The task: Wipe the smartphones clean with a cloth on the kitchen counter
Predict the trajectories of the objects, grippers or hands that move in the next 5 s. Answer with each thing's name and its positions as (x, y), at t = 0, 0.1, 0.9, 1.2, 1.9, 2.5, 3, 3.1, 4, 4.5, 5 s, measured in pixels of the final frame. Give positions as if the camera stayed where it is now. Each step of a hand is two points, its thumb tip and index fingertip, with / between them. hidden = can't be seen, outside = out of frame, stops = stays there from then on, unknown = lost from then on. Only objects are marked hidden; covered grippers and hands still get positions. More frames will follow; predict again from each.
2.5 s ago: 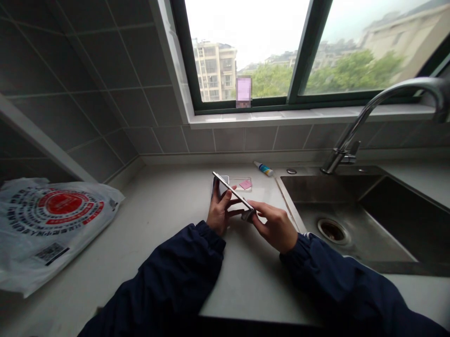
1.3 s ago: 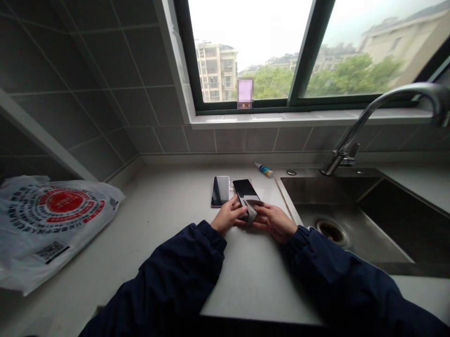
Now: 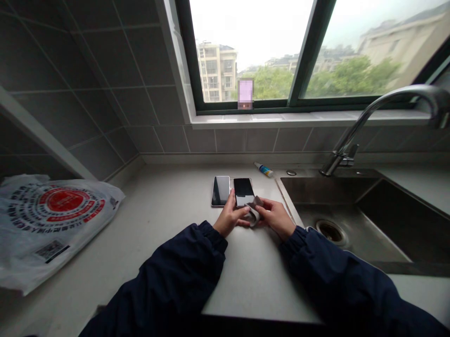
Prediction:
smartphone with pale pink edges: (221, 191) (221, 191) (221, 191) (221, 191) (221, 191) (221, 191) (223, 191) (223, 190) (221, 187) (233, 185) (237, 196)
small gray cloth: (253, 213) (253, 213) (253, 216) (253, 216) (253, 217) (255, 213) (256, 213) (255, 213) (255, 213) (259, 212) (263, 213)
left hand: (250, 208)/(232, 187) (249, 208)/(231, 187) (251, 208)/(235, 188) (252, 208)/(237, 189) (251, 208)/(239, 192) (227, 195)/(225, 187) (232, 201)/(213, 181) (231, 201)/(213, 180) (225, 200)/(209, 175) (232, 193)/(223, 181) (239, 198)/(239, 189)
right hand: (252, 207)/(251, 201) (252, 207)/(251, 200) (253, 209)/(249, 203) (253, 209)/(250, 203) (253, 210)/(250, 205) (256, 201)/(254, 204) (256, 203)/(253, 203) (256, 204)/(253, 203) (256, 205)/(253, 205) (257, 202)/(255, 202) (259, 197)/(257, 200)

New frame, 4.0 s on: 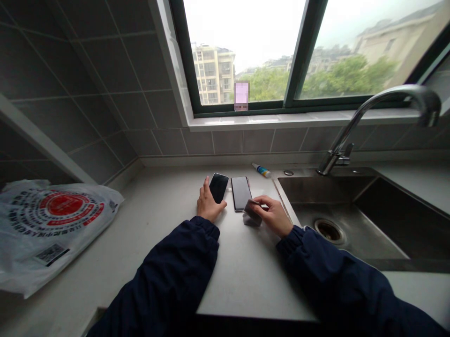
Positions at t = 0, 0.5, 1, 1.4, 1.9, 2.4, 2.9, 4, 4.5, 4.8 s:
smartphone with pale pink edges: (218, 188) (229, 186) (232, 197) (237, 203) (242, 211) (244, 214) (241, 211) (248, 224) stops
small gray cloth: (252, 213) (255, 212) (259, 213) (270, 199) (237, 201) (243, 194) (234, 202) (240, 219) stops
left hand: (223, 201)/(207, 177) (228, 194)/(221, 182) (235, 199)/(236, 190) (228, 191)/(244, 190) (231, 194)/(250, 195) (232, 193)/(249, 194) (228, 192)/(248, 193) (236, 196)/(260, 206) (237, 197)/(260, 204) (236, 197)/(260, 208)
right hand: (252, 205)/(250, 205) (253, 202)/(251, 202) (255, 198)/(254, 200) (275, 185)/(274, 184) (245, 221)/(238, 202) (244, 217)/(242, 192) (239, 234)/(232, 205) (248, 213)/(242, 208) (252, 208)/(245, 201) (249, 217)/(238, 207)

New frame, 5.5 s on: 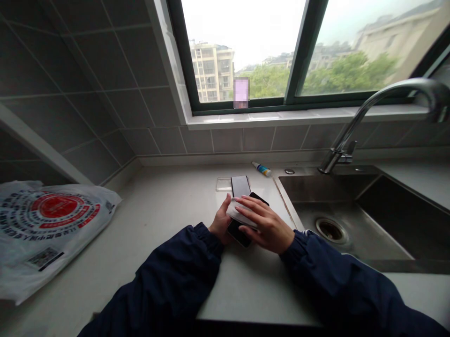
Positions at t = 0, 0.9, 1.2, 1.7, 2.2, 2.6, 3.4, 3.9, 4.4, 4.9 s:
smartphone with pale pink edges: (248, 220) (244, 217) (244, 217) (244, 218) (244, 218) (245, 220) (240, 212) (239, 209) (243, 213) (244, 216)
small gray cloth: (238, 211) (242, 199) (243, 196) (242, 196) (242, 197) (242, 198) (232, 215) (234, 208) (236, 203) (244, 195)
left hand: (229, 195)/(255, 200) (227, 193)/(249, 193) (228, 194)/(250, 193) (228, 193)/(251, 193) (229, 194)/(250, 192) (228, 194)/(251, 193) (220, 191)/(249, 196) (217, 191)/(246, 195) (221, 192)/(247, 193) (226, 192)/(249, 193)

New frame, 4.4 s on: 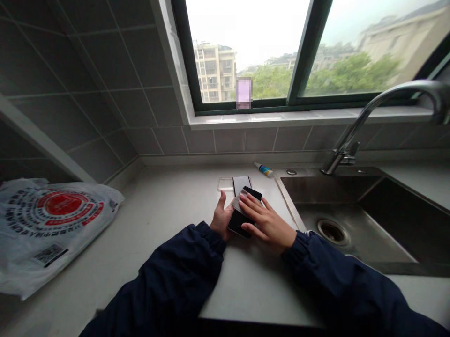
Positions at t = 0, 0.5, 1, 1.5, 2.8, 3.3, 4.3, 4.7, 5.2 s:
small gray cloth: (238, 202) (246, 195) stops
left hand: (224, 191)/(249, 193) (229, 192)/(252, 193) (225, 191)/(249, 192) (227, 191)/(249, 192) (233, 193)/(253, 195) stops
right hand: (243, 225)/(236, 202) (248, 213)/(245, 192) (249, 211)/(248, 190) (248, 213)/(247, 191) (247, 215)/(245, 193) (250, 211)/(248, 192) stops

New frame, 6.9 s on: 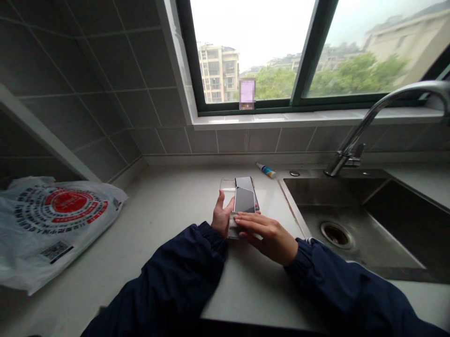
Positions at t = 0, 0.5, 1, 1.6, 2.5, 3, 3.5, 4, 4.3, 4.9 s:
smartphone with pale pink edges: (244, 210) (247, 209) (251, 221) (251, 224) (248, 220) (249, 217) (248, 223) (247, 221) (245, 217) (242, 214)
small gray cloth: (236, 226) (236, 218) (245, 202) (252, 196) (240, 214) (238, 223) (244, 209) (252, 197) (250, 197) (247, 195)
left hand: (222, 191)/(251, 194) (224, 192)/(252, 195) (231, 194)/(261, 199) (234, 195)/(261, 201) (229, 194)/(259, 200) (226, 193)/(256, 198) (231, 195)/(257, 199) (234, 194)/(258, 197) (230, 192)/(250, 194) (227, 191)/(247, 192)
right hand: (243, 233)/(232, 222) (244, 231)/(234, 216) (251, 216)/(245, 200) (254, 210)/(249, 196) (245, 230)/(238, 213) (243, 244)/(231, 225) (250, 218)/(243, 206) (257, 206)/(252, 193) (252, 212)/(249, 192) (248, 221)/(242, 200)

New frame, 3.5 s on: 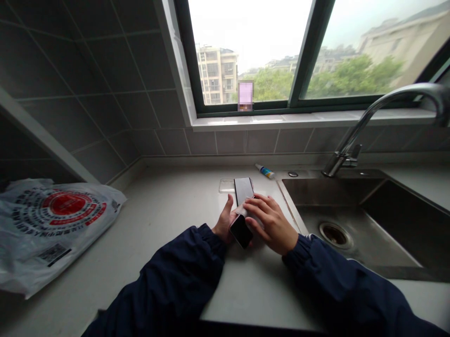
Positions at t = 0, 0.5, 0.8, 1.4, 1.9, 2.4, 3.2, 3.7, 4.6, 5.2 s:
smartphone with pale pink edges: (247, 224) (246, 222) (244, 217) (241, 214) (242, 214) (240, 218) (241, 213) (240, 217) (240, 213) (241, 217)
small gray cloth: (243, 210) (251, 198) (249, 198) (246, 195) (235, 217) (244, 206) (236, 218) (244, 206) (236, 207) (242, 203)
left hand: (230, 196)/(256, 200) (233, 195)/(257, 198) (229, 193)/(249, 194) (226, 192)/(246, 193) (225, 192)/(246, 193) (224, 192)/(252, 195) (222, 191)/(249, 196) (222, 191)/(253, 197) (219, 191)/(250, 196) (224, 192)/(252, 198)
right hand: (249, 219)/(242, 207) (256, 207)/(251, 194) (251, 212)/(248, 192) (247, 222)/(241, 201) (244, 241)/(232, 219) (251, 220)/(242, 203) (247, 241)/(237, 212) (254, 216)/(247, 195) (248, 230)/(239, 207) (255, 219)/(245, 206)

